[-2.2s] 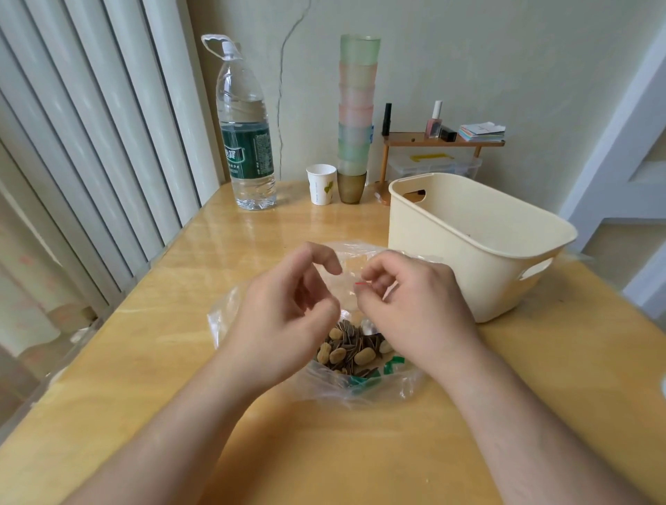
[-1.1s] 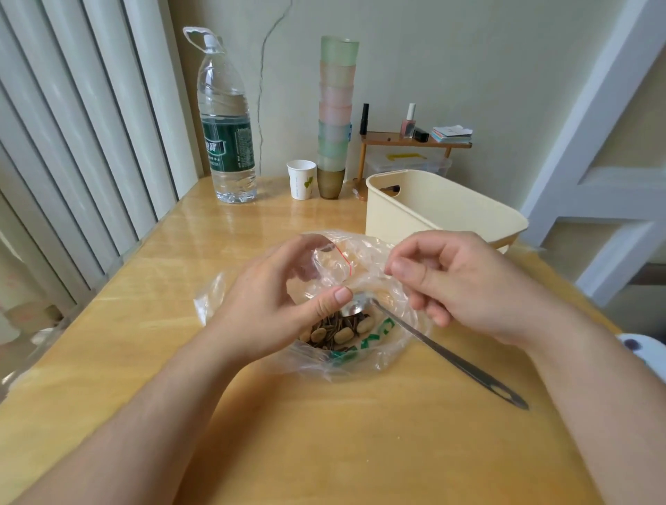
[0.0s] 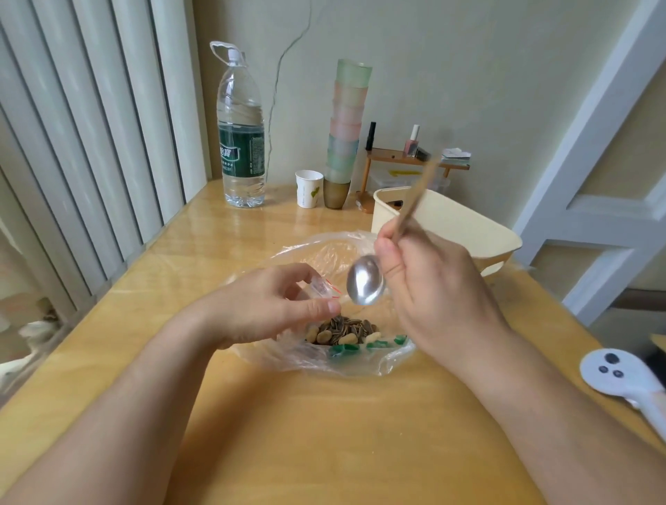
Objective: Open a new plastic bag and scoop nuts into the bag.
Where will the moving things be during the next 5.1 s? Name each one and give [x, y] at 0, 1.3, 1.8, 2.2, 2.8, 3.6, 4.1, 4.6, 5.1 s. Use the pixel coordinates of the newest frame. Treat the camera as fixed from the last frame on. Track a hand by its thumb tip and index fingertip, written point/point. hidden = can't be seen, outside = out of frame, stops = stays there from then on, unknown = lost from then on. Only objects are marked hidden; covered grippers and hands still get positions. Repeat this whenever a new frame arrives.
small clear zip bag: [315, 295] [312, 282] [333, 286] [351, 297] [349, 295] [348, 299] [343, 295] [343, 283] [315, 272]
long metal ladle: [395, 234] [417, 280] [458, 238] [469, 228] [416, 288] [402, 292] [411, 303] [437, 305] [425, 269]
mixed nuts and sunflower seeds: [343, 332] [348, 321] [381, 281] [393, 262] [372, 276] [365, 286] [344, 292] [345, 286] [317, 290]
left hand: [344, 303]/[330, 293] [337, 290]/[318, 282] [358, 304]/[337, 259] [384, 313]/[355, 271] [376, 302]/[343, 271] [380, 298]/[352, 280] [376, 298]/[340, 299] [376, 288]/[353, 262] [331, 251]/[312, 236]
right hand: [385, 237]/[382, 248] [393, 289]/[384, 309] [431, 242]/[424, 252] [443, 230]/[437, 244] [396, 290]/[395, 286] [393, 298]/[389, 289] [394, 294]/[392, 290] [406, 276]/[407, 275] [411, 274]/[407, 287]

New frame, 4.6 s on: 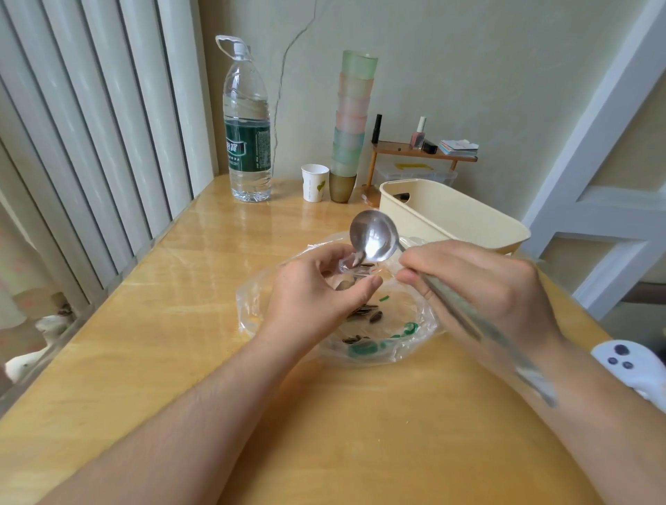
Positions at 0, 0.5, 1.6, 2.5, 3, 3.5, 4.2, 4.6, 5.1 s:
small clear zip bag: [349, 274] [321, 263] [314, 284] [326, 270] [311, 274] [329, 282] [343, 281] [344, 278] [344, 284]
long metal ladle: [442, 294] [430, 260] [420, 247] [422, 265] [442, 249] [446, 180] [413, 208] [389, 259] [411, 254]
large clear plastic bag with green print: [354, 318] [354, 318] [354, 318] [359, 312] [343, 309] stops
mixed nuts and sunflower seeds: [351, 277] [323, 282] [312, 294] [322, 276] [313, 286] hidden hidden [341, 270] [343, 283]
left hand: [381, 279]/[359, 254] [337, 242]/[318, 228] [327, 277]/[330, 273] [336, 256]/[345, 256] [323, 266]/[318, 244] [361, 294]/[333, 233] [372, 292]/[342, 236] [365, 286]/[336, 234] [354, 285]/[347, 220]
right hand: [411, 265]/[412, 265] [416, 265]/[413, 278] [405, 258]/[407, 271] [403, 267]/[398, 276] [421, 249]/[413, 259] [413, 192]/[407, 206] [387, 218]/[386, 231] [373, 252]/[368, 252] [393, 244]/[389, 253]

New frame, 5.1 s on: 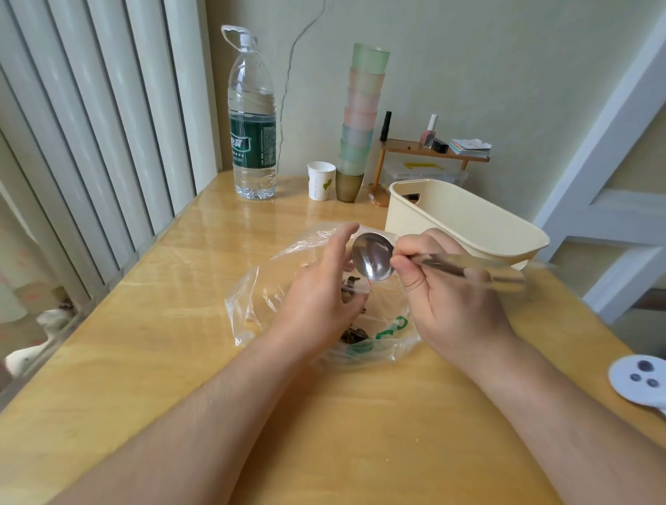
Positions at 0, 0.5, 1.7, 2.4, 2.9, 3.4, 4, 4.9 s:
small clear zip bag: [352, 289] [343, 298] [324, 300] [329, 310] [302, 294] [315, 290] [319, 284] [325, 285]
long metal ladle: [427, 261] [440, 250] [398, 267] [444, 263] [426, 299] [419, 263] [404, 263] [427, 261]
large clear plastic bag with green print: [354, 323] [354, 323] [354, 323] [313, 279] [340, 312] [347, 314] [358, 318] [354, 315]
mixed nuts and sunflower seeds: [351, 288] [343, 299] [323, 312] [327, 313] [302, 298] [313, 288] [318, 294] [322, 284]
left hand: [363, 291]/[357, 222] [358, 307]/[347, 249] [338, 284]/[333, 289] [338, 357]/[325, 303] [329, 331]/[315, 307] [328, 290]/[327, 297] [332, 282]/[336, 277] [329, 294]/[320, 303]
right hand: [408, 250]/[401, 259] [414, 250]/[403, 262] [390, 282]/[405, 296] [413, 263]/[402, 270] [414, 299]/[411, 313] [394, 278]/[398, 300] [382, 277]/[386, 294] [404, 274]/[409, 298]

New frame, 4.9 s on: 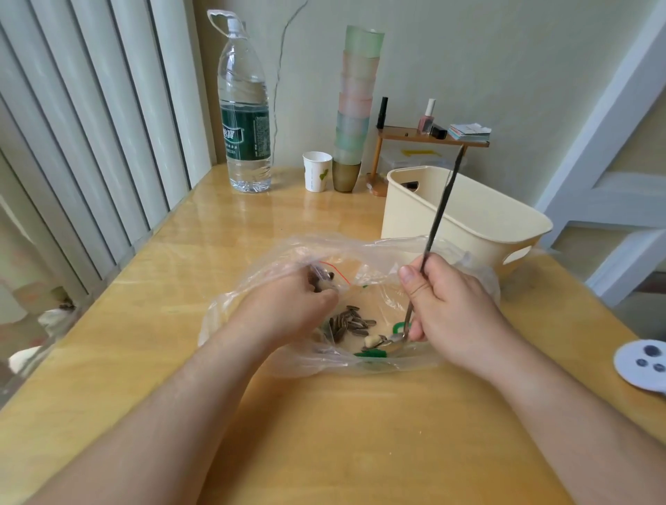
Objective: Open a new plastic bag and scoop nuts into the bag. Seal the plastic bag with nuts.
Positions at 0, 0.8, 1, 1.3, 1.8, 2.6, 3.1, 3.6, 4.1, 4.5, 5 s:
small clear zip bag: [324, 277] [345, 284] [336, 276] [321, 265] [323, 270] [339, 298] [339, 295] [328, 286] [313, 273] [326, 281] [340, 281]
long metal ladle: [428, 250] [444, 270] [448, 275] [456, 276] [469, 264] [458, 228] [456, 267] [484, 244] [422, 322] [407, 338] [425, 328]
large clear plastic bag with green print: [354, 307] [363, 323] [365, 314] [360, 309] [351, 299] stops
mixed nuts and sunflower seeds: [321, 277] [345, 291] [338, 285] [322, 263] [323, 270] [340, 305] [339, 302] [329, 295] [315, 280] [326, 290] [341, 291]
left hand: [327, 287]/[319, 296] [368, 289]/[359, 285] [359, 279]/[353, 277] [336, 276]/[336, 270] [338, 287]/[345, 273] [371, 305]/[365, 292] [367, 296]/[363, 278] [360, 273]/[352, 260] [342, 242]/[334, 245] [358, 269]/[345, 268] [360, 283]/[351, 267]
right hand: [404, 264]/[410, 289] [415, 278]/[416, 293] [422, 280]/[416, 298] [430, 277]/[421, 291] [446, 258]/[436, 277] [406, 231]/[386, 242] [396, 245]/[375, 240] [416, 229]/[393, 226] [375, 282]/[382, 284] [419, 305]/[370, 281] [357, 261]/[359, 259]

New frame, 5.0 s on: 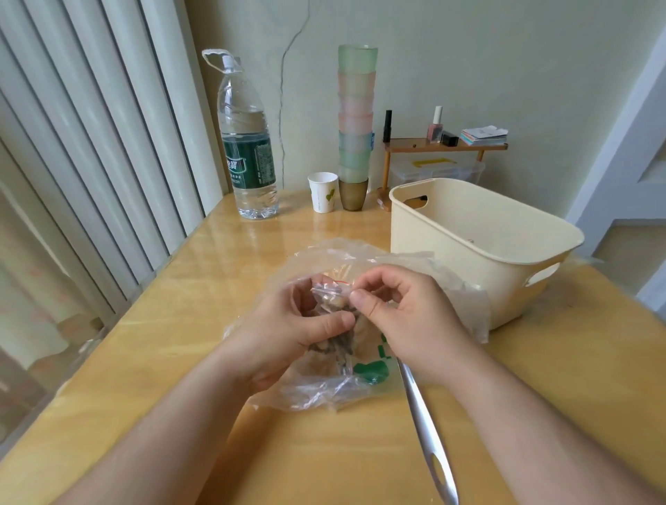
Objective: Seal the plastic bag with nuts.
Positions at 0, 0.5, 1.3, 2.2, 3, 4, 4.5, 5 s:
small clear zip bag: [334, 318] [360, 324] [355, 322] [355, 314] [359, 317] [360, 321] [363, 326] [362, 328]
mixed nuts and sunflower seeds: [335, 328] [360, 329] [355, 326] [355, 321] [359, 323] [360, 326] [363, 332] [362, 333]
left hand: [355, 319]/[348, 300] [354, 283]/[353, 294] [342, 285]/[358, 295] [338, 283]/[344, 289] [341, 288]/[347, 295] [343, 284]/[350, 301] [353, 295]/[359, 302] [349, 298]/[352, 305]
right hand: [351, 294]/[352, 292] [370, 285]/[373, 275] [368, 287]/[368, 282] [376, 286]/[375, 286] [375, 287]/[373, 285] [369, 291]/[369, 289] [368, 296]/[368, 296] [365, 299]/[362, 294]

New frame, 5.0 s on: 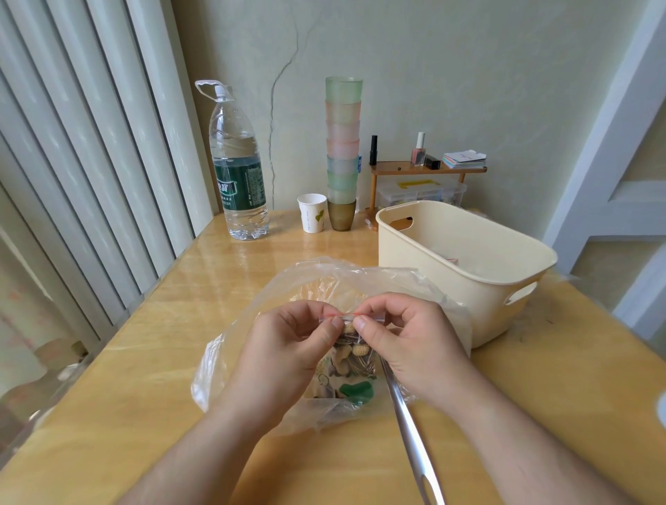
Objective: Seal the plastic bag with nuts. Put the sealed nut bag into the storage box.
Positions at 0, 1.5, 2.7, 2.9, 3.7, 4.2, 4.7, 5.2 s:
small clear zip bag: [352, 349] [352, 350] [372, 304] [452, 240] [451, 229] [456, 251] hidden hidden
cream plastic storage box: [463, 267] [463, 267] [463, 267] [463, 267] [489, 257] [507, 256] [485, 256] [517, 239]
mixed nuts and sunflower seeds: [352, 354] [352, 354] [372, 306] [452, 250] [452, 234] [456, 255] hidden hidden
left hand: [339, 320]/[341, 326] [348, 321]/[348, 329] [379, 319]/[367, 287] [410, 194]/[428, 218] [411, 197]/[416, 201] [429, 192]/[424, 173] [408, 222]/[396, 212] [430, 324]/[443, 315]
right hand: [354, 320]/[352, 315] [356, 323]/[359, 321] [387, 284]/[359, 285] [462, 205]/[442, 199] [463, 199]/[462, 221] [460, 220]/[448, 214] [452, 261]/[480, 284] [456, 309]/[443, 308]

